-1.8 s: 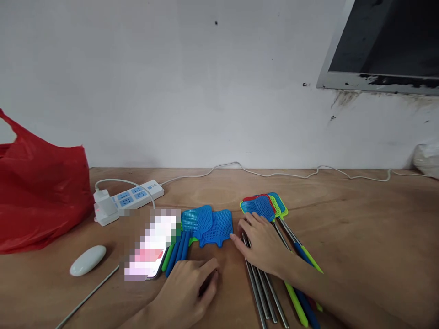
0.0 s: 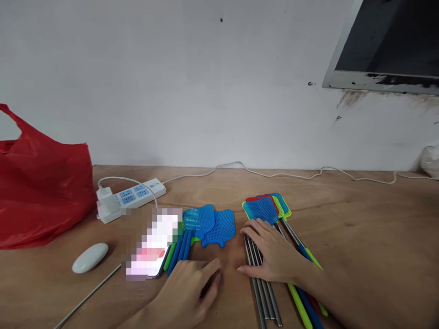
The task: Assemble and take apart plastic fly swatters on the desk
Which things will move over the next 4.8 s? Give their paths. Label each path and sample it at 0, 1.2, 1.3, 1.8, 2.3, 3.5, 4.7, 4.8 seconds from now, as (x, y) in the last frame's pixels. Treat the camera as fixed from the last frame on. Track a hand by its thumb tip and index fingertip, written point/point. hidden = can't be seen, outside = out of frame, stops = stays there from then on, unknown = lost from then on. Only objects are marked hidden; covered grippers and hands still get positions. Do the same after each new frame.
blue fly swatter head: (262, 209) (262, 209) (262, 209) (262, 211) (272, 190) (274, 218) (289, 208) (289, 208)
telescopic metal rod: hidden (279, 252) (279, 252) (281, 250) (290, 226) (236, 254) (243, 246) (242, 244)
blue handle grip: (311, 311) (311, 311) (311, 311) (311, 299) (323, 279) (209, 283) (208, 281) (205, 279)
left hand: (216, 275)/(212, 290) (216, 276)/(214, 290) (216, 276)/(214, 289) (217, 275)/(213, 289) (217, 275)/(213, 290) (226, 271)/(215, 286) (221, 274)/(221, 278) (221, 271)/(221, 277)
right hand: (239, 268)/(242, 239) (267, 225)/(269, 228) (270, 230)/(276, 233) (271, 231)/(279, 236) (273, 203)/(275, 215) (250, 239)/(249, 242) (273, 212)/(270, 220) (273, 212)/(270, 219)

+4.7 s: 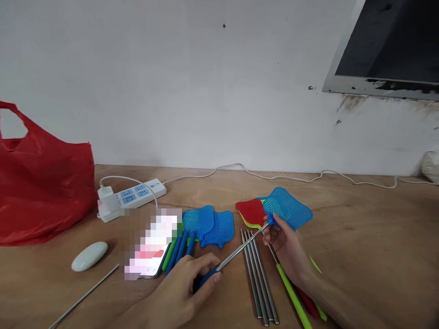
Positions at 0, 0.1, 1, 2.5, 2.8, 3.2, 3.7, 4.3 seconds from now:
blue fly swatter head: (287, 209) (288, 209) (276, 223) (285, 238) (285, 237) (285, 240) (294, 223) (293, 209)
telescopic metal rod: (241, 247) (241, 245) (231, 251) (236, 265) (238, 265) (235, 269) (238, 257) (250, 254)
blue handle grip: (206, 278) (203, 275) (205, 271) (204, 285) (204, 286) (203, 288) (201, 280) hidden
left hand: (220, 274)/(219, 279) (220, 271)/(219, 278) (222, 264)/(221, 282) (230, 275)/(227, 296) (229, 274)/(220, 297) (231, 280)/(228, 301) (224, 268)/(219, 302) (202, 254)/(217, 241)
right hand: (273, 213)/(269, 221) (273, 214)/(270, 220) (246, 243)/(241, 241) (242, 258)/(240, 259) (243, 259)/(241, 260) (241, 261)/(240, 264) (257, 242)/(255, 242) (269, 221)/(272, 229)

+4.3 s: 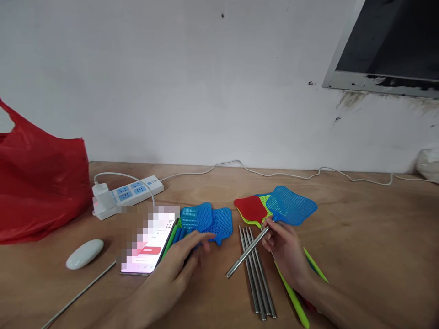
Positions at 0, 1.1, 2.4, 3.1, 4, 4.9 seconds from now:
blue fly swatter head: (291, 206) (280, 208) (240, 209) (217, 242) (211, 240) (232, 221)
telescopic metal rod: (248, 251) (242, 270) (290, 279) (289, 293) (289, 294) (287, 275)
blue handle grip: hidden (189, 238) (187, 252) hidden (182, 265) (182, 265)
left hand: (199, 252)/(214, 238) (194, 236)/(198, 224) (201, 242)/(205, 241) (204, 233)/(206, 222) (198, 225)/(198, 220) (198, 231)/(199, 217)
right hand: (267, 218)/(270, 226) (256, 227)/(257, 238) (255, 224)/(253, 242) (245, 260)/(248, 283) (236, 256)/(256, 275) (254, 225)/(244, 225)

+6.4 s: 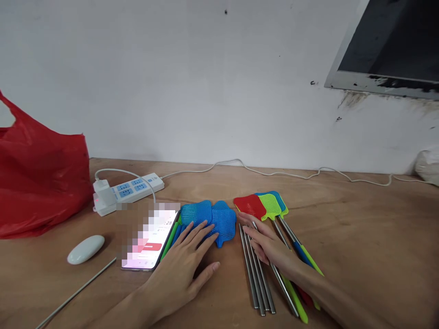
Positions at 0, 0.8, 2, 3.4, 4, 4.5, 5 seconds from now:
telescopic metal rod: (276, 271) (276, 273) (274, 262) (271, 251) (275, 263) (269, 279) (268, 282)
left hand: (218, 264)/(223, 235) (217, 266)/(226, 235) (221, 263)/(221, 242) (215, 265)/(220, 247) stops
right hand: (242, 225)/(236, 213) (250, 218)/(240, 222) (268, 209)/(270, 224) (256, 222)/(254, 213) (255, 221)/(256, 220) (243, 245)/(256, 239) (239, 249)/(252, 250)

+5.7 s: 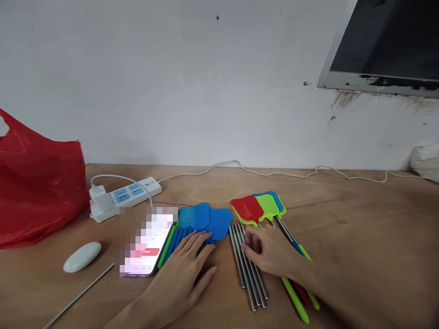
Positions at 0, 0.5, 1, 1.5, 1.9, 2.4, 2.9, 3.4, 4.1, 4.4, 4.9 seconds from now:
red fly swatter: (247, 208) (247, 208) (247, 208) (247, 208) (247, 208) (247, 208) (247, 208) (247, 208) (245, 196) (248, 194) (271, 197)
bunch of metal rods: (248, 268) (247, 267) (242, 257) stops
left hand: (213, 267)/(218, 251) (213, 267)/(218, 251) (213, 267)/(218, 251) (211, 273)/(227, 265) (208, 275)/(234, 267) (210, 276)/(233, 268) (212, 272)/(226, 267) (211, 270)/(225, 264) (212, 272)/(226, 267) (212, 270)/(226, 266) (220, 266)/(224, 277)
right hand: (244, 246)/(251, 250) (251, 327)/(262, 280) (244, 317)/(255, 275) (244, 308)/(260, 273) (243, 312)/(256, 272) (241, 268)/(256, 262) (263, 229)/(268, 234) (263, 232)/(269, 238) (258, 215)/(261, 220) (256, 215)/(256, 221) (255, 218)/(251, 225)

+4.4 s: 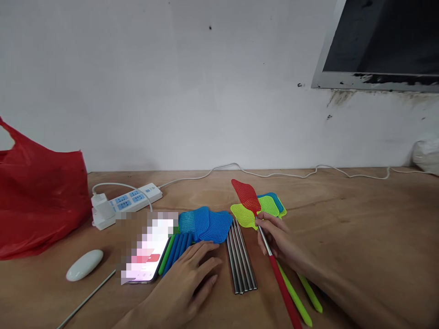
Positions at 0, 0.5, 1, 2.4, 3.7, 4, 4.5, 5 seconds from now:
red fly swatter: (246, 196) (269, 199) (263, 200) (276, 206) (280, 204) (270, 213) (274, 220) (275, 218)
left hand: (213, 275)/(226, 270) (220, 270)/(224, 281) (220, 272)/(211, 294) (225, 271)/(215, 297) (221, 280)/(215, 299) (224, 276)/(215, 301) (226, 274)/(214, 302) (225, 271)/(213, 306)
right hand: (254, 217)/(255, 223) (253, 221)/(249, 228) (251, 229)/(247, 230) (259, 219)/(259, 222) (263, 214)/(265, 224) (254, 223)/(250, 233) (240, 247)/(236, 254) (244, 241)/(241, 244)

